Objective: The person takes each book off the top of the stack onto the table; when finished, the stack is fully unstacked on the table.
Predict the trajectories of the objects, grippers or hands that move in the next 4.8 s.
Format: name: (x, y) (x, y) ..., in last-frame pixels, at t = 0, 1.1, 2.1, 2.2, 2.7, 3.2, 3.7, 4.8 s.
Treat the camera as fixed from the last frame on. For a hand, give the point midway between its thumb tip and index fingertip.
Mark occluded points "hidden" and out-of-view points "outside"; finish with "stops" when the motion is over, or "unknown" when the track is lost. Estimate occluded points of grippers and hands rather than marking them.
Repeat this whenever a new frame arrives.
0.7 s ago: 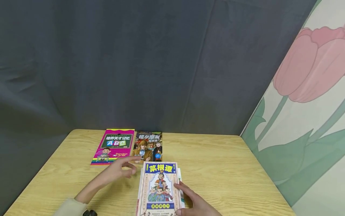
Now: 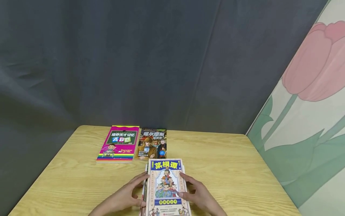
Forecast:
cream book with blue and yellow title: (167, 186) (180, 170) (185, 144) stops
right hand: (183, 183) (197, 161) (199, 140) (199, 140) (198, 143) (198, 146) (196, 152) (181, 178)

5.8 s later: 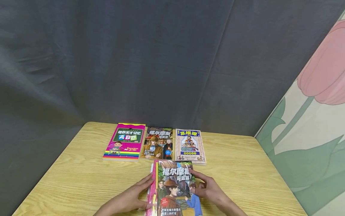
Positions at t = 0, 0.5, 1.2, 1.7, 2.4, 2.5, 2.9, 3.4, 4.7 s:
Sherlock Holmes book with blue-coated boy: (178, 189) (191, 186) (218, 148) (220, 144) stops
left hand: (158, 192) (158, 193) (158, 193) (158, 194) (158, 194) (159, 194) (164, 194) (172, 194) (172, 194)
right hand: (194, 179) (206, 172) (235, 139) (233, 134) (231, 135) (231, 135) (232, 136) (231, 137) (222, 148)

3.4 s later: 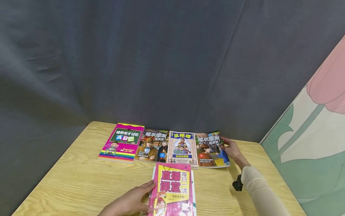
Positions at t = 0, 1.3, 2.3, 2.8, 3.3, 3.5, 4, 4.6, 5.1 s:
pink book with yellow TV graphic: (172, 192) (172, 192) (174, 193) (179, 195) (204, 195) (222, 191) (233, 199) (226, 201) (223, 199)
right hand: (225, 142) (214, 153) (187, 183) (194, 184) (220, 182) (238, 179) (251, 189) (242, 192) (237, 190)

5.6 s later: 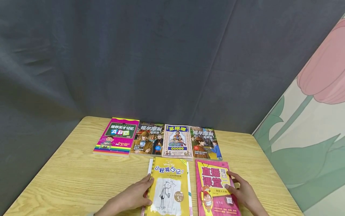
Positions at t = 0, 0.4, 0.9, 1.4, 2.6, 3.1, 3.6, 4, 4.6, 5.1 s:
yellow Wimpy Kid book: (169, 187) (169, 187) (169, 187) (169, 187) (169, 187) (171, 185) (171, 187) (175, 183) (167, 182) (141, 171)
left hand: (157, 191) (157, 192) (157, 192) (157, 192) (159, 189) (156, 178) (160, 183) (161, 181) (152, 177) (125, 167)
right hand: (230, 179) (231, 181) (228, 174) (202, 176) (185, 188) (185, 188) (186, 188) (189, 188) (189, 190) (189, 191)

